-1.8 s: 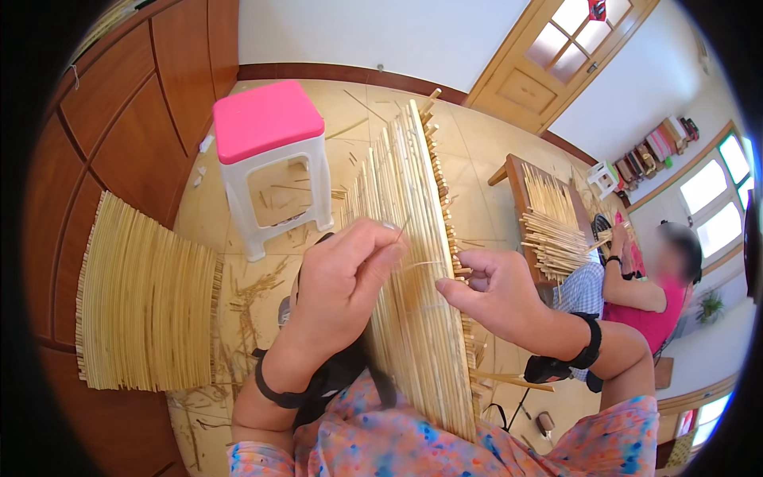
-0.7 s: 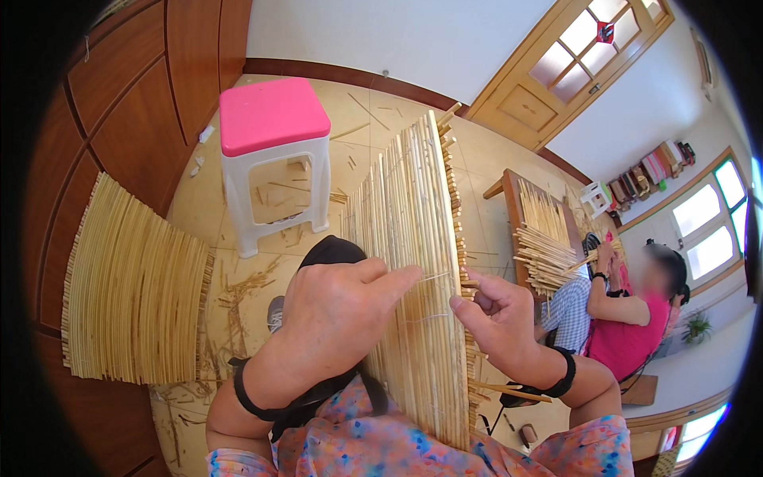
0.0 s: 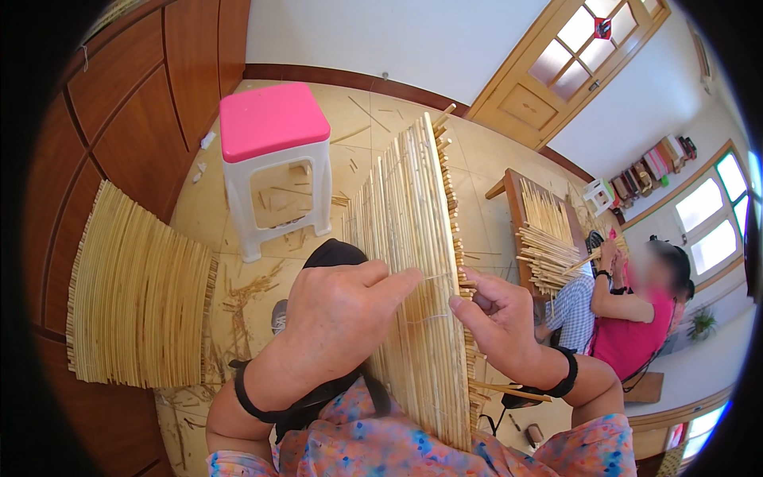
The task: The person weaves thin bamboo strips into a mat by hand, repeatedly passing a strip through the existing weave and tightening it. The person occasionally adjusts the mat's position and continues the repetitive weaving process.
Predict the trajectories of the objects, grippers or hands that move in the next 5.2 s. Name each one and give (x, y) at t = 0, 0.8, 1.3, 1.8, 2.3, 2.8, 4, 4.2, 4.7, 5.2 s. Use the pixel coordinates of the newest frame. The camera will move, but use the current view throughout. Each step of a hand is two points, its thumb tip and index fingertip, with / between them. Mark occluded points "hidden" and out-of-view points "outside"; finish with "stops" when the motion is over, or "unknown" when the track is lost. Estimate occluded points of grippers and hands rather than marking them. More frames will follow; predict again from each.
woven bamboo stick mat: (417, 262) (428, 276) (416, 284) (360, 313) (369, 297) (365, 299) (383, 273) (380, 283) (385, 287) (382, 291)
needle with white thread: (432, 277) (434, 272) (412, 265) (319, 256) (326, 266) (322, 266) (361, 268) (359, 265) (353, 262) (353, 261)
left hand: (388, 299)/(409, 279) (391, 293)/(414, 272) (368, 266)/(394, 260) (293, 255)/(310, 247) (294, 265)/(319, 260) (285, 264)/(311, 255) (340, 274)/(369, 264) (326, 273)/(352, 264) (325, 269)/(347, 259) (329, 268)/(347, 257)
right hand: (454, 301)/(449, 267) (447, 304)/(442, 269) (435, 293)/(427, 262) (357, 272)/(355, 259) (356, 270)/(351, 264) (351, 270)/(350, 264) (383, 262)/(385, 258) (374, 263)/(375, 257) (368, 261)/(368, 261) (364, 261)/(363, 263)

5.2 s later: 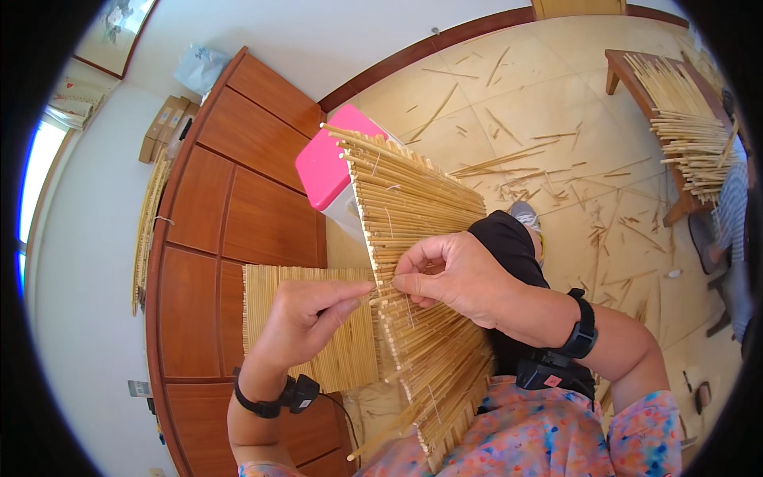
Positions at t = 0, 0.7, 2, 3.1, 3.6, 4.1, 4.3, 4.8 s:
woven bamboo stick mat: (423, 304) (421, 307) (452, 277) (453, 274) (449, 272) (445, 273) (439, 272) (423, 292)
needle with white thread: (379, 287) (380, 290) (431, 266) (430, 265) (431, 263) (411, 271) (403, 275) (385, 282)
left hand: (354, 302)/(368, 288) (366, 299)/(373, 292) (401, 286)/(400, 276) (392, 290)/(397, 286) (390, 284)/(399, 274) (385, 288)/(402, 271) (379, 296)/(391, 277) (362, 296)/(375, 279)
right hand: (390, 284)/(397, 282) (391, 285)/(399, 281) (459, 253)/(459, 239) (457, 256)/(460, 241) (454, 258)/(457, 243) (449, 262)/(450, 248) (439, 265)/(439, 257) (402, 274)/(409, 271)

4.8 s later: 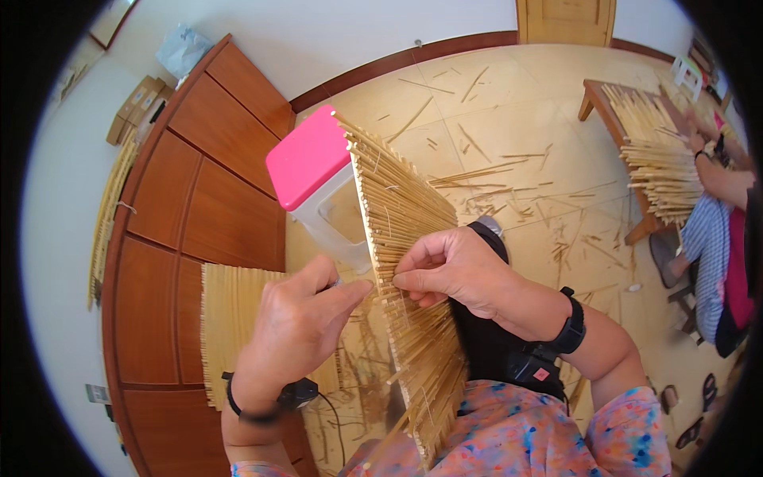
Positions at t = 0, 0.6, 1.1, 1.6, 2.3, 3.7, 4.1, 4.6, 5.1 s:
needle with white thread: (374, 287) (363, 287) (352, 291) (359, 288) (362, 290) (364, 286) (369, 285) (362, 296) (362, 296)
left hand: (350, 301)/(367, 283) (344, 293)/(357, 284) (339, 300)/(340, 295) (336, 294)/(353, 287) (342, 301)/(357, 287) (346, 299)/(359, 289) (345, 297)/(361, 286) (343, 301)/(351, 297) (349, 298)/(352, 296)
right hand: (392, 280)/(397, 277) (380, 284)/(389, 281) (379, 286)/(384, 284) (378, 284)/(386, 287) (380, 285)/(386, 287) (380, 287)/(385, 285) (384, 287)/(389, 283) (403, 266)/(392, 251) (385, 265)/(367, 264)

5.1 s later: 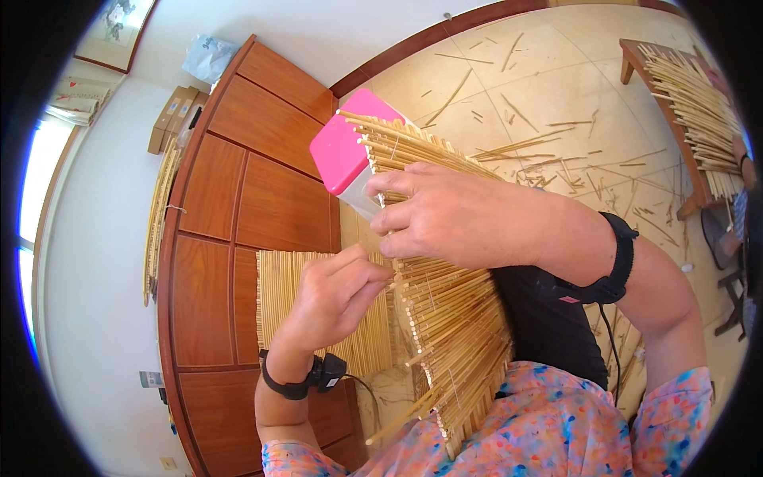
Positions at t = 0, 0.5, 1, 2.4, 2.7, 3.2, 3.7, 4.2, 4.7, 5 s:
needle with white thread: (394, 277) (394, 277) (368, 279) (411, 236) (420, 253) (419, 267) (408, 271) (421, 266) (412, 269) (409, 269)
left hand: (381, 280)/(383, 278) (378, 268)/(381, 267) (352, 270)/(360, 264) (403, 259)/(406, 257) (408, 268)/(410, 257) (410, 283)/(414, 270) (397, 284)/(406, 286) (412, 284)/(417, 272) (402, 285)/(410, 282) (398, 287)/(406, 288)
right hand: (413, 246)/(396, 246) (438, 234)/(406, 236) (416, 259)/(384, 247) (469, 193)/(474, 182) (489, 241)/(475, 198) (510, 263)/(486, 208) (527, 270)/(485, 214) (526, 275)/(481, 217) stops

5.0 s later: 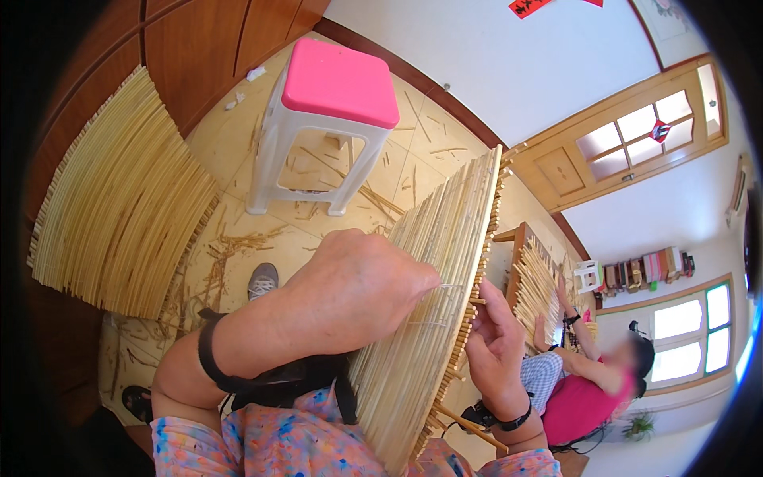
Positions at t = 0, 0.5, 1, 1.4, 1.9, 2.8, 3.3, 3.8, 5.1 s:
woven bamboo stick mat: (435, 302) (435, 299) (439, 293) (418, 290) (413, 286) (406, 288) (407, 290) (408, 292) (431, 285)
needle with white thread: (448, 285) (451, 286) (442, 282) (416, 272) (397, 269) (390, 275) (408, 274) (408, 280) hidden
left hand: (414, 292)/(408, 294) (415, 295)/(407, 296) (405, 284)/(410, 283) (390, 273)/(401, 267) (381, 265)/(398, 259) (372, 273)/(401, 261) (401, 267)/(413, 266) (399, 272)/(416, 268) (409, 267)/(411, 258)
right hand: (463, 330)/(476, 276) (461, 328)/(475, 274) (445, 329)/(457, 273) (405, 323)/(429, 270) (396, 320)/(430, 272) (394, 323)/(435, 272) unknown

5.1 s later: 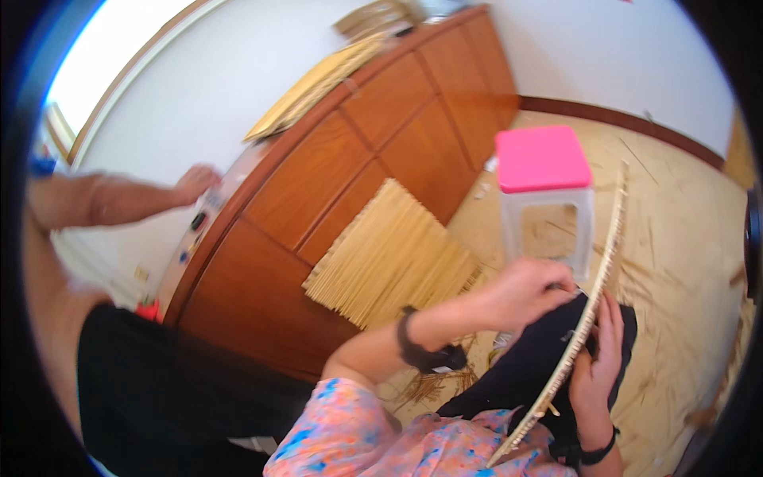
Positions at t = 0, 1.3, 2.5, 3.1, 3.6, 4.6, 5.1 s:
woven bamboo stick mat: (589, 316) (610, 290) (605, 339) (609, 335) (608, 335) hidden hidden
left hand: (562, 298)/(566, 291) (607, 307)/(606, 309) (572, 319)/(574, 315) (570, 316)/(586, 305) (571, 315)/(586, 304) (563, 309)/(578, 300) (561, 307)/(578, 299)
right hand: (589, 351)/(598, 297) (599, 339)/(615, 307) (649, 352)/(623, 323) (629, 353)/(623, 324) (646, 351)/(613, 327) unknown

